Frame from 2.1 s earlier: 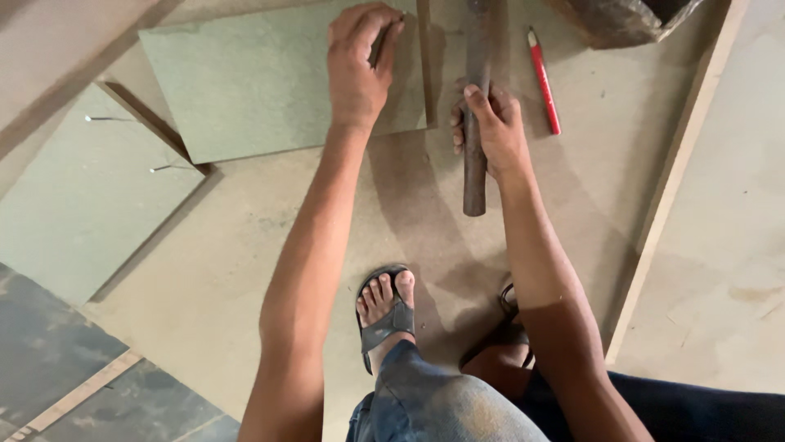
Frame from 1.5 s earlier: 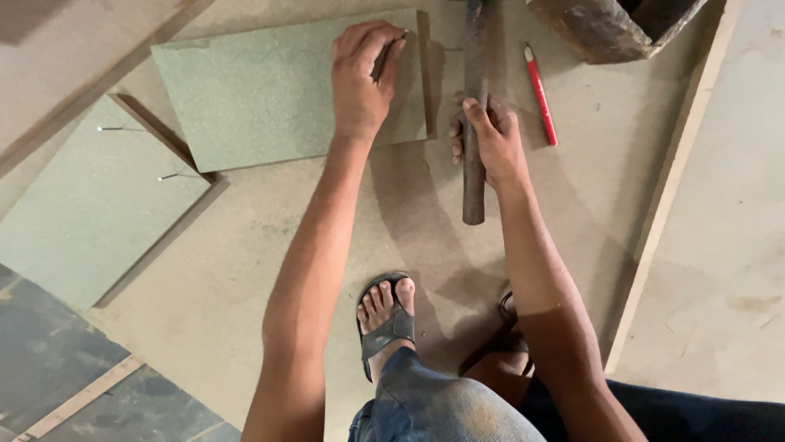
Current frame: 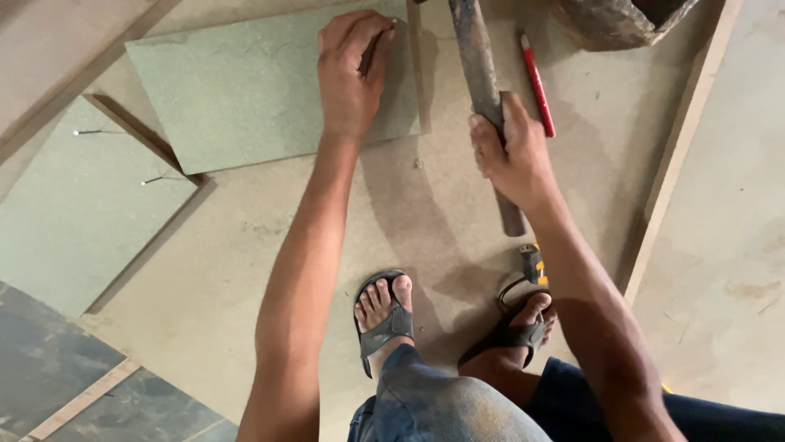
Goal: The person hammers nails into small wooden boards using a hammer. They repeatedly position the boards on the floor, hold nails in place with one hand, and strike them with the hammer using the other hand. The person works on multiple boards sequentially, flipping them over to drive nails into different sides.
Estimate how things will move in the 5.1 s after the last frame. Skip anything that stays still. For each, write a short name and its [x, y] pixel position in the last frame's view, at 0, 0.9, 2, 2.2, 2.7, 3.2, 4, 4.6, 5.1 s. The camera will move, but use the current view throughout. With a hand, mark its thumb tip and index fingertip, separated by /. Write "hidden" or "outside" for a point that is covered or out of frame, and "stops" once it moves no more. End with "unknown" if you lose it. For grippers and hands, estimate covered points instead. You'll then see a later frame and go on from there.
ball-peen hammer with wooden handle: [483, 92] [494, 68] [458, 86] [484, 65] [482, 69] [457, 82] [484, 85] [468, 73] [481, 103]
left hand: [389, 33]/[388, 24] [389, 38]/[388, 30] [391, 41]/[388, 33] [384, 38]/[385, 30] [391, 38]/[385, 27] [393, 35]/[388, 30] [392, 35]/outside stops
right hand: [476, 118]/[483, 112] [497, 144]/[527, 110] [470, 132]/[493, 116] [479, 118]/[505, 94] [484, 133]/[509, 107] [468, 136]/[491, 118] [474, 139]/[498, 121] [466, 122]/[487, 104] [469, 150]/[492, 119]

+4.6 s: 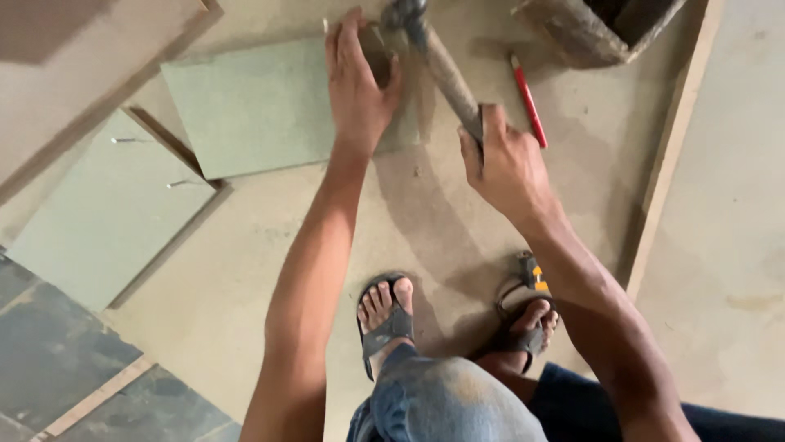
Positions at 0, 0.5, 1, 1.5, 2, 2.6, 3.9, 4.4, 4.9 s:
ball-peen hammer with wooden handle: [456, 92] [468, 118] [439, 124] [476, 127] [476, 127] [476, 127] [405, 87] outside outside
left hand: [391, 58]/[353, 11] [391, 63]/[351, 14] [346, 89]/[304, 51] [349, 93]/[315, 51] [349, 96]/[312, 56] [344, 108]/[307, 72] [329, 137]/[324, 130] [315, 80]/[305, 84] unknown
right hand: [461, 137]/[479, 119] [464, 163]/[484, 133] [405, 143]/[410, 149] [502, 7]/[498, 3] [499, 20]/[495, 20] [453, 116]/[452, 102] [406, 132]/[418, 104] [392, 103]/[410, 57] [431, 57]/[466, 3]

